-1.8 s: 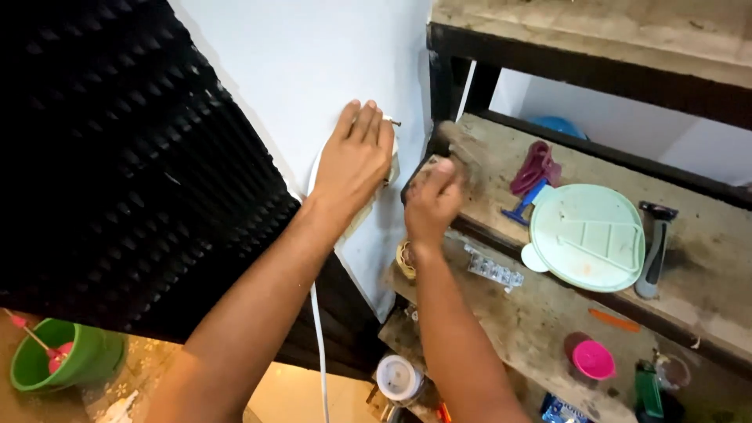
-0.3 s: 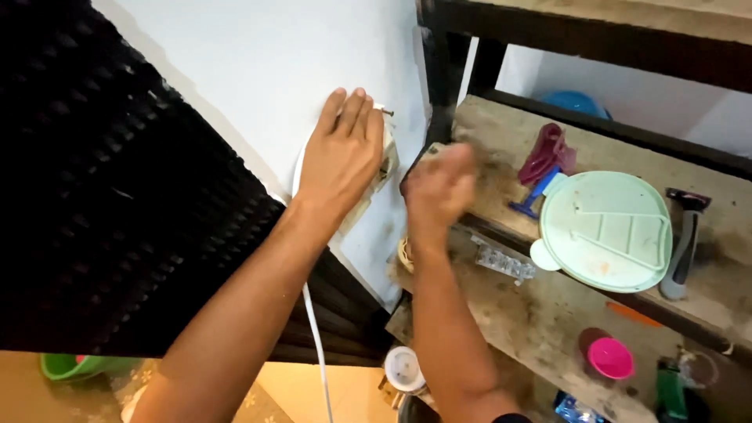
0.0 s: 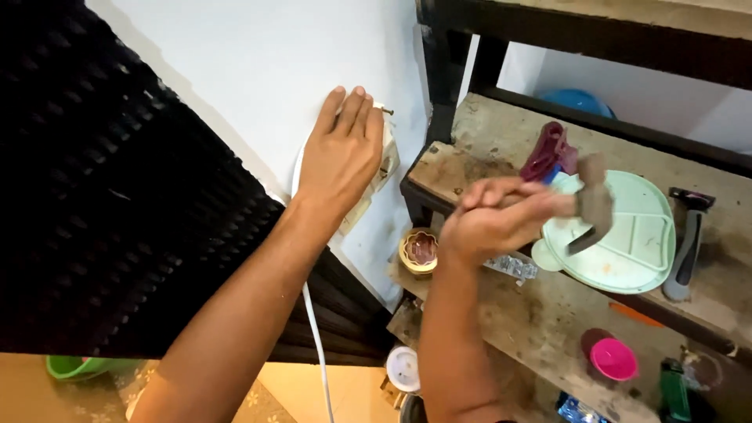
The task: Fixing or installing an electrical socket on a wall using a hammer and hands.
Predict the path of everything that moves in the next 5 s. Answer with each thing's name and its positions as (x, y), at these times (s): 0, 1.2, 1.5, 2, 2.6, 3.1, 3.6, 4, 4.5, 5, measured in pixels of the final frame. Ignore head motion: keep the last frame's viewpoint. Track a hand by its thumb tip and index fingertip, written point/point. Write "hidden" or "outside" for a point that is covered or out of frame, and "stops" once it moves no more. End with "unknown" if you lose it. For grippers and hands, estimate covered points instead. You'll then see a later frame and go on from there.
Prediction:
claw hammer with wooden handle: (570, 204) (534, 189) (523, 185) (509, 169) (455, 156) (460, 150) (494, 187) (489, 176) (448, 174) (419, 133)
left hand: (367, 135)/(367, 112) (365, 130)/(370, 104) (363, 135)/(368, 109) (365, 135)/(367, 113) (368, 136)/(371, 113) (367, 135)/(366, 102) (370, 138)/(372, 117) (367, 135)/(369, 110) (370, 138)/(369, 112) (387, 148)/(384, 109)
right hand: (536, 180)/(500, 181) (520, 191)/(474, 194) (524, 193)/(487, 195) (500, 170)/(469, 183) (506, 173)/(471, 181) (517, 177)/(478, 184) (519, 189)/(474, 197) (474, 160)/(447, 168) (436, 168)/(419, 190) (380, 146)/(395, 127)

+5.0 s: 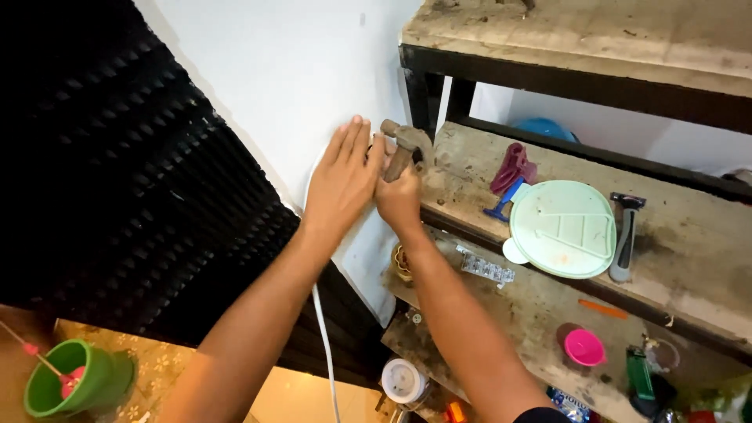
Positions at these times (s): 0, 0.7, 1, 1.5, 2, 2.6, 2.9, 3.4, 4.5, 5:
claw hammer with wooden handle: (403, 153) (404, 151) (400, 152) (403, 152) (404, 142) (426, 172) (417, 168) (411, 163) (404, 162) (413, 162)
white electrical cable: (318, 308) (318, 308) (353, 301) (282, 212) (372, 129) (370, 142) (368, 142) (366, 146) (362, 142) (365, 140)
left hand: (377, 162)/(374, 132) (357, 364)/(343, 349) (366, 345)/(357, 344) (289, 251)/(286, 212) (354, 162)/(357, 139) (350, 159)/(347, 157) (351, 160)/(349, 155) (352, 164)/(358, 133) (369, 163)/(360, 127) (377, 154)/(360, 128)
right hand: (371, 164)/(383, 148) (363, 164)/(383, 146) (362, 162)/(381, 155) (357, 152)/(379, 145) (365, 153)/(384, 145) (420, 174)/(404, 168) (417, 179)/(394, 178) (412, 173)/(388, 185) (400, 172)/(382, 183) (407, 174)/(390, 184)

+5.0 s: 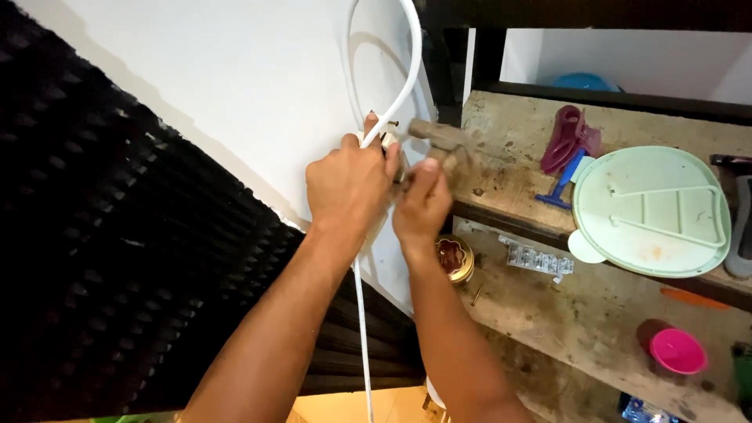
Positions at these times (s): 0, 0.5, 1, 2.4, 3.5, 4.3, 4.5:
claw hammer with wooden handle: (439, 150) (438, 147) (470, 161) (483, 177) (502, 183) (515, 181) (551, 210)
left hand: (393, 146)/(368, 118) (395, 150)/(368, 117) (390, 150)/(365, 115) (372, 164)/(365, 114) (374, 157)/(360, 122) (371, 167)/(362, 119) (367, 158)/(360, 115)
right hand: (432, 166)/(413, 180) (437, 162)/(414, 175) (451, 168)/(427, 182) (443, 171)/(430, 186) (480, 176)/(448, 189) (505, 186)/(464, 188) (508, 186)/(473, 188)

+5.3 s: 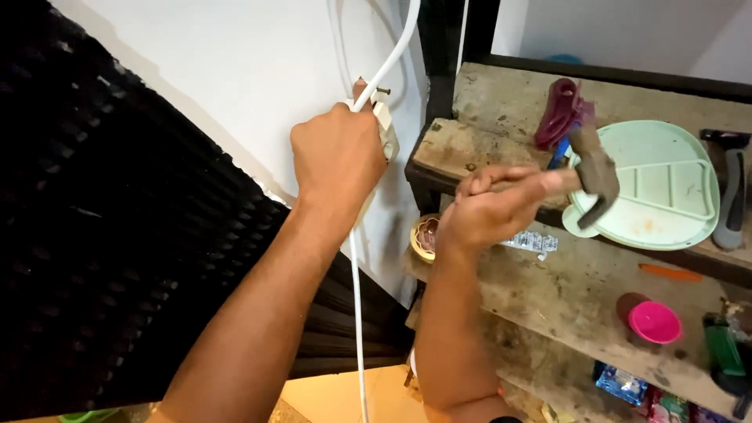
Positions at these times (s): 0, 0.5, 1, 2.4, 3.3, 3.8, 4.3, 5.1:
claw hammer with wooden handle: (576, 179) (535, 181) (527, 172) (469, 161) (536, 178) (556, 194) (474, 159) (452, 146)
right hand: (548, 182)/(496, 180) (497, 168)/(462, 170) (522, 180)/(480, 173) (506, 178)/(471, 173) (520, 179)/(481, 179) (530, 185)/(491, 179) (492, 161)/(457, 163) (444, 154)/(428, 149)

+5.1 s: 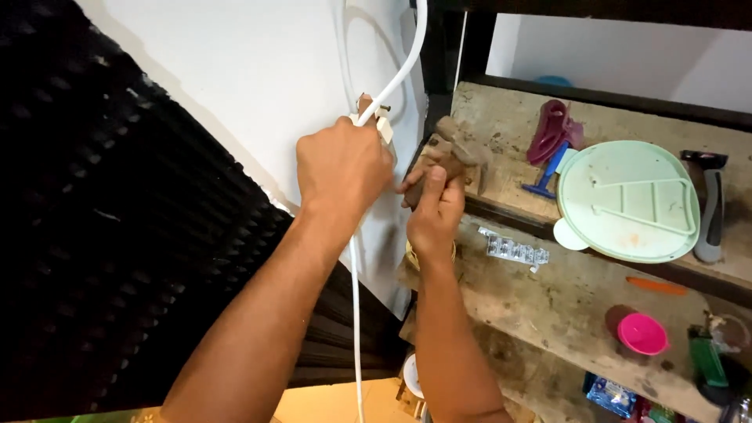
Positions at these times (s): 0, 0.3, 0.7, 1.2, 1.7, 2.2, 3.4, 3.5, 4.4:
claw hammer with wooden handle: (451, 161) (458, 155) (453, 149) (456, 154) (425, 137) (442, 143) (421, 140) (449, 155) (452, 143)
left hand: (367, 140)/(360, 95) (387, 132)/(358, 95) (388, 124)/(365, 94) (365, 141)/(357, 97) (359, 140)/(355, 99) (358, 139)/(354, 95) (359, 147)/(354, 95) (356, 142)/(351, 92) (366, 144)/(358, 90)
right hand: (443, 169)/(428, 163) (450, 162)/(435, 172) (448, 161)/(433, 166) (424, 154)/(405, 175) (461, 160)/(436, 166) (495, 185)/(464, 179) (405, 150)/(392, 167) (435, 160)/(412, 179) (441, 149)/(421, 160)

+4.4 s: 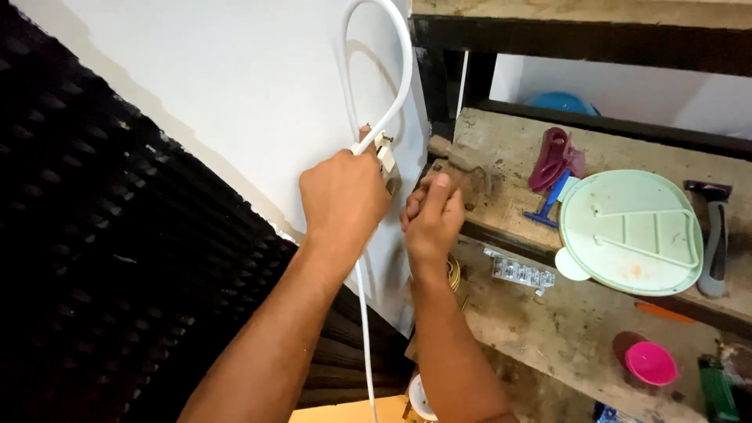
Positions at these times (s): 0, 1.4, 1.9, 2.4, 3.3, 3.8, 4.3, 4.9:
claw hammer with wooden handle: (454, 170) (424, 143) (436, 137) (425, 141) (420, 144) (426, 139) (447, 157) (415, 186)
white electrical cable: (368, 140) (372, 283) (395, 277) (345, 285) (383, 156) (370, 146) stops
left hand: (370, 173)/(362, 122) (365, 206)/(366, 159) (382, 310)/(405, 272) (361, 323)/(361, 269) (372, 172)/(362, 146) (361, 168)/(361, 129) (367, 166)/(362, 125) (372, 172)/(364, 136)
right hand: (443, 176)/(423, 186) (381, 181)/(407, 153) (383, 177)/(410, 147) (381, 171)/(404, 152) (384, 171)/(405, 172) (419, 140)/(405, 165) (463, 144)/(431, 155) (426, 176)/(409, 180)

